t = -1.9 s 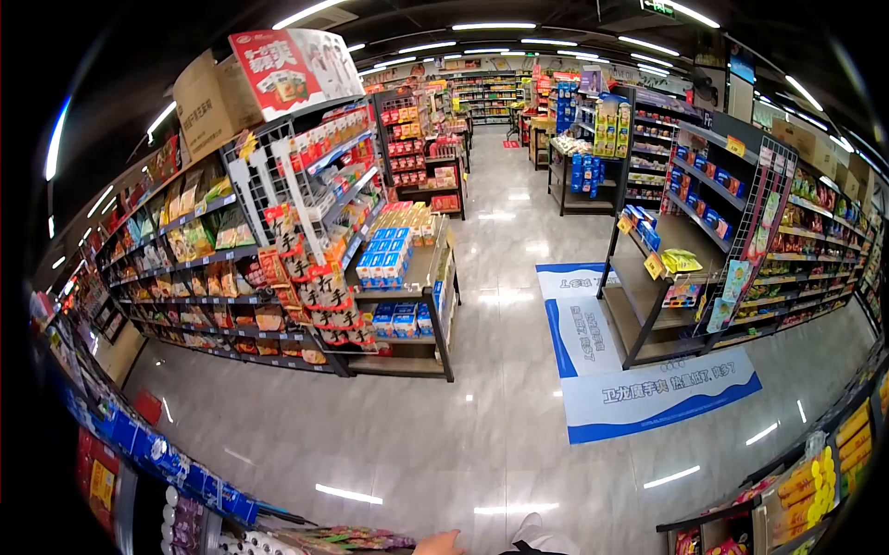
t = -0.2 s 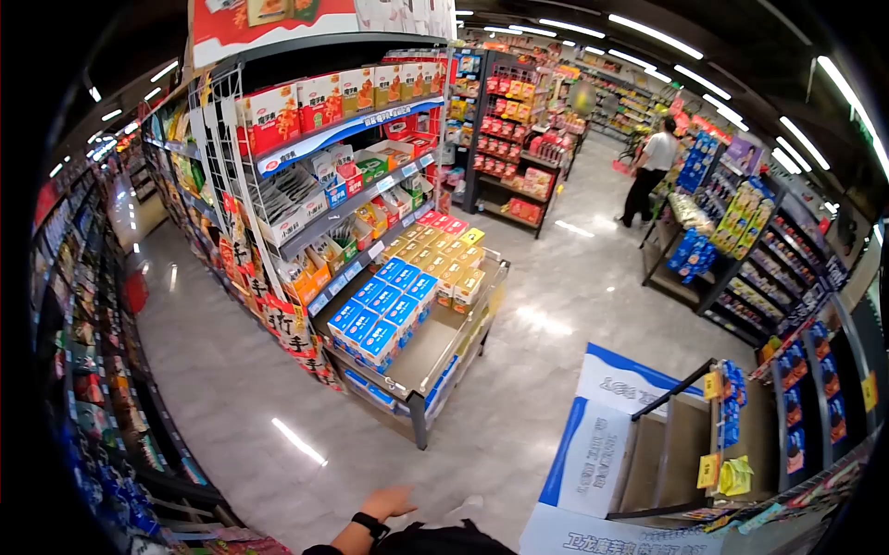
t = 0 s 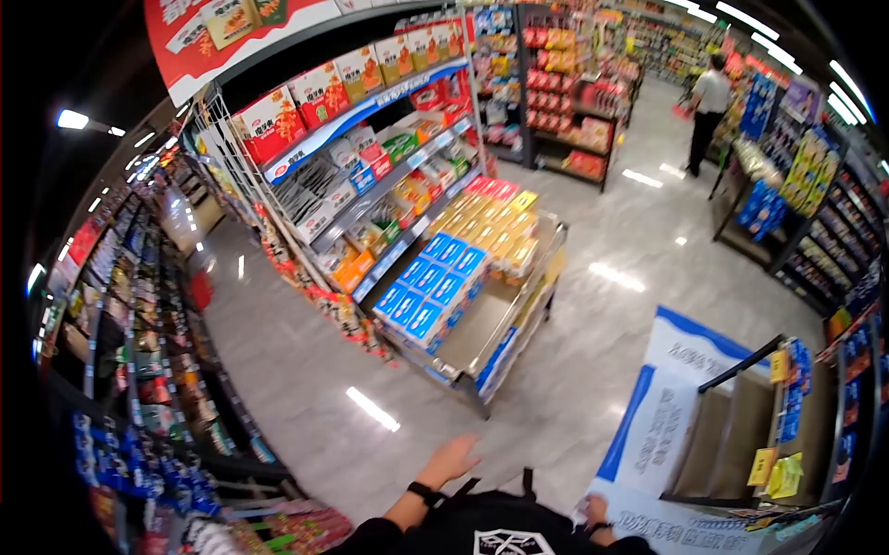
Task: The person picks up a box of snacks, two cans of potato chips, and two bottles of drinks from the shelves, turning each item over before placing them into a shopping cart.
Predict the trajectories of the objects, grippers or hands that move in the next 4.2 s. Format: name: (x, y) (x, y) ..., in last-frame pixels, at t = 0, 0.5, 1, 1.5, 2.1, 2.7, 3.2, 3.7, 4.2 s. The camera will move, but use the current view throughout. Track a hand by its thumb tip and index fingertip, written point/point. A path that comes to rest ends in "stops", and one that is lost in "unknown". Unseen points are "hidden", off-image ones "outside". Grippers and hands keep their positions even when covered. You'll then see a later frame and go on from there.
blue and white snack box: (426, 326) (426, 326) (455, 337) (481, 323) (473, 361) (507, 454) (549, 518) (542, 475) (539, 435)
left hand: (479, 458)/(476, 436) (445, 359)/(422, 339) (448, 347)/(433, 327) (475, 327)/(455, 309) (502, 359)/(454, 379) (528, 490)/(490, 493) (549, 538)/(548, 508) (573, 499)/(534, 505) (539, 437)/(497, 442)
right hand: (587, 499)/(585, 499) (589, 405)/(590, 401) (565, 351)/(566, 349) (498, 328)/(481, 302) (496, 339)/(487, 358) (569, 448)/(525, 429) (635, 528)/(616, 537) (595, 478)/(564, 460) (566, 395)/(538, 393)

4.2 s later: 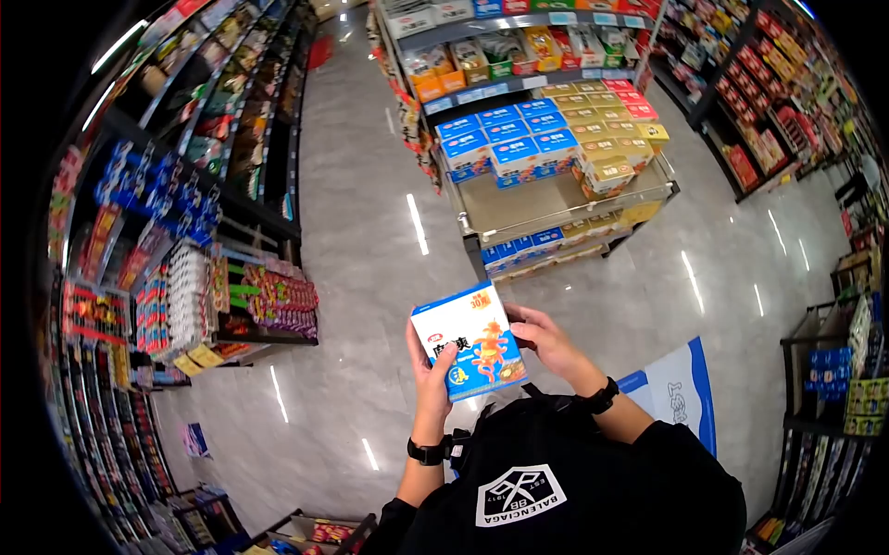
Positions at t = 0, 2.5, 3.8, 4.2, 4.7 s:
left hand: (450, 343)/(420, 314) (336, 439)/(328, 441) unknown
right hand: (510, 328)/(497, 302) (346, 302)/(342, 290) unknown

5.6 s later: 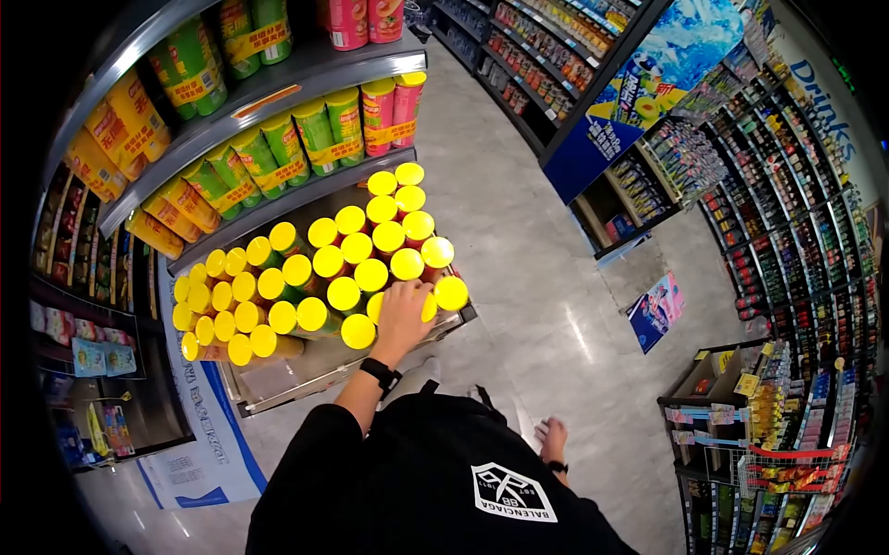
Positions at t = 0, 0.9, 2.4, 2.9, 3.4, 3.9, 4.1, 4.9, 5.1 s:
pink Lay's chip can twin pack: (436, 300) (471, 256) (636, 316) (637, 316) (641, 303) (617, 288) (579, 285) (477, 324) (463, 309)
left hand: (436, 316)/(431, 287) (487, 274)/(440, 236) (675, 349)/(659, 323) (699, 370)/(700, 335) (686, 355)/(680, 319) (617, 341)/(610, 305) (611, 339)/(585, 298) (480, 334)/(454, 307) (470, 316)/(442, 287)
right hand: (550, 420)/(548, 416) (499, 243)/(489, 234) (676, 321)/(653, 314) (670, 327)/(649, 332) (670, 310)/(645, 305) (662, 299)/(650, 274) (630, 330)/(645, 274) (504, 325)/(496, 285) (488, 303)/(481, 269)

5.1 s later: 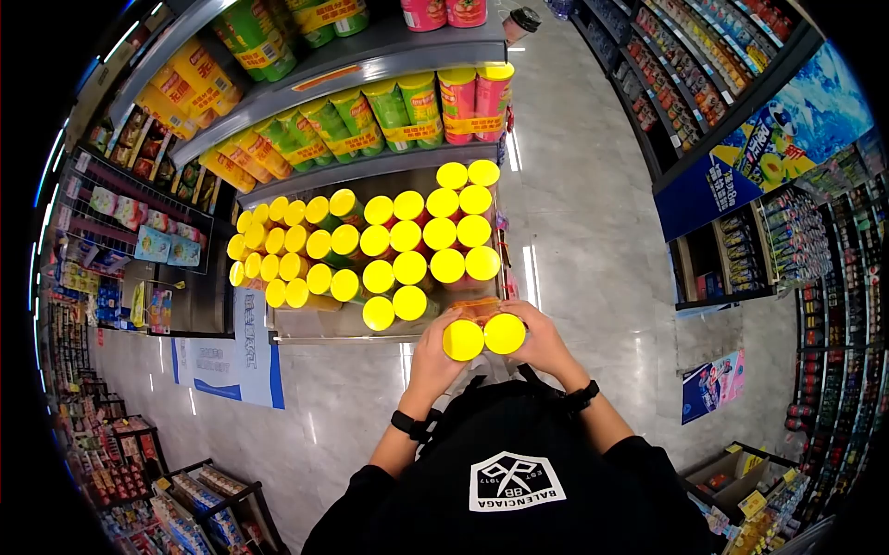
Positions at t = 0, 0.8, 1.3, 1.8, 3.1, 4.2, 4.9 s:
pink Lay's chip can twin pack: (483, 334) (460, 316) stops
pink Lay's chip can twin pack: (465, 266) (465, 266) (465, 266) (476, 277) (630, 411) (657, 480) (655, 467)
left hand: (477, 349)/(458, 313) (469, 317)/(461, 288) (485, 324)/(470, 294) (480, 335)/(461, 296) (618, 489)/(606, 451) (654, 503)/(668, 484) (648, 533)/(646, 511)
right hand: (499, 344)/(505, 308) (508, 280)/(491, 247) (495, 290)/(476, 252) (496, 298)/(487, 260) (646, 486)/(659, 437) outside/(687, 539) (670, 499)/(670, 466)

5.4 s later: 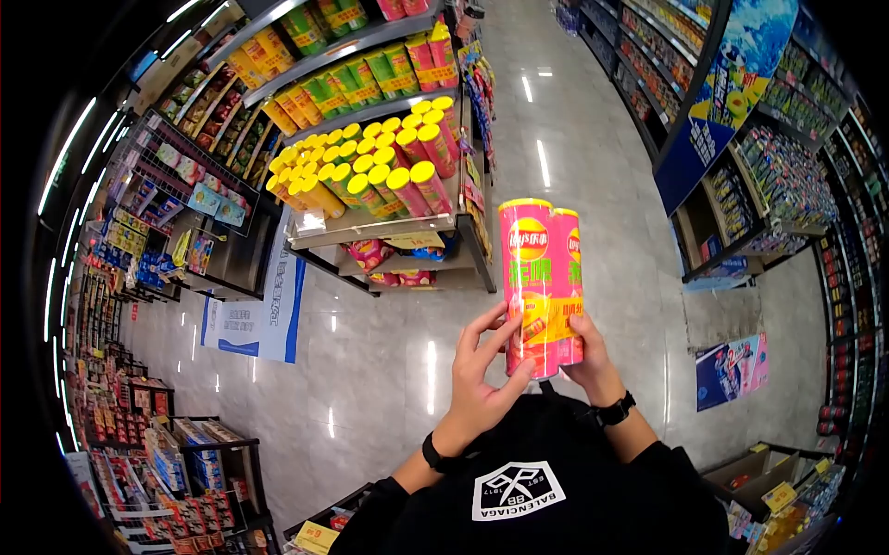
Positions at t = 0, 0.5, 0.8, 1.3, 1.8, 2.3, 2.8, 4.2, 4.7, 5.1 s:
pink Lay's chip can twin pack: (542, 287) (620, 275) (679, 289) (656, 297) (583, 309) (547, 275) (484, 196) (432, 119) (409, 131) (414, 149)
left hand: (531, 362)/(518, 316) (578, 302)/(570, 270) (640, 303)/(643, 278) (619, 346)/(622, 304) (549, 345)/(545, 296) (508, 297)/(506, 262) (425, 203)/(440, 182) (408, 128)/(399, 114) (388, 130)/(378, 112) (400, 148)/(389, 132)
right hand: (570, 318)/(546, 294) (639, 317)/(637, 281) (697, 326)/(691, 297) (677, 332)/(658, 316) (612, 337)/(588, 312) (569, 300)/(562, 272) (502, 207)/(510, 195) (420, 128)/(432, 111) (409, 136)/(415, 116) (413, 155)/(420, 139)

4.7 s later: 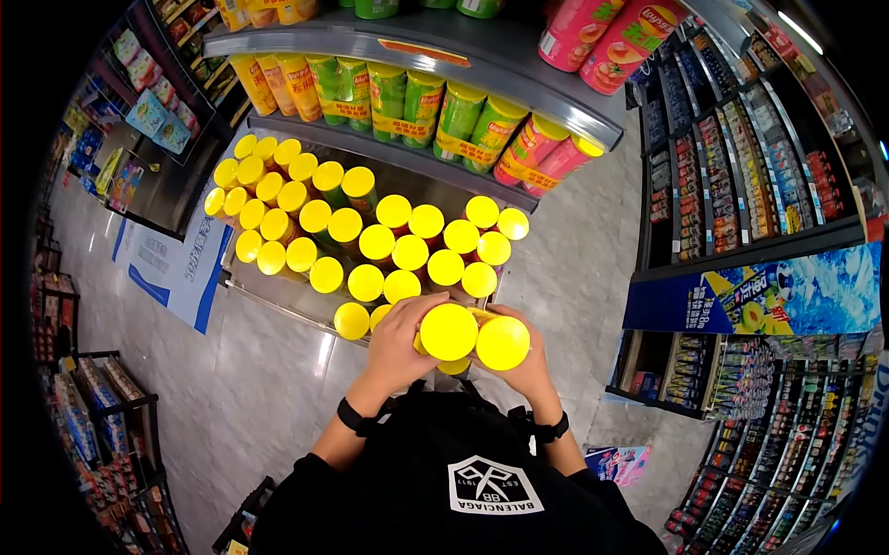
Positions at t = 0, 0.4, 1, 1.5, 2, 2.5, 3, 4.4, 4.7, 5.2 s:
pink Lay's chip can twin pack: (475, 339) (458, 323) (448, 320) (446, 312) stops
pink Lay's chip can twin pack: (463, 275) (463, 275) (463, 275) (463, 275) (463, 275) (478, 281) (576, 426) (605, 484) (619, 491) (613, 526)
left hand: (451, 345)/(446, 300) (447, 341)/(438, 302) (446, 329)/(440, 308) (442, 331)/(439, 311) (442, 332)/(439, 314) (440, 336)/(438, 317) (441, 334)/(437, 315) (603, 539)/(617, 509) (614, 527)/(617, 498) outside/(633, 534)
right hand: (475, 354)/(492, 311) (456, 342)/(471, 307) (452, 341)/(466, 301) (486, 307)/(490, 276) (471, 304)/(475, 272) (490, 321)/(500, 294) (590, 459)/(629, 451) (621, 514)/(613, 494) (619, 550)/(638, 523) outside

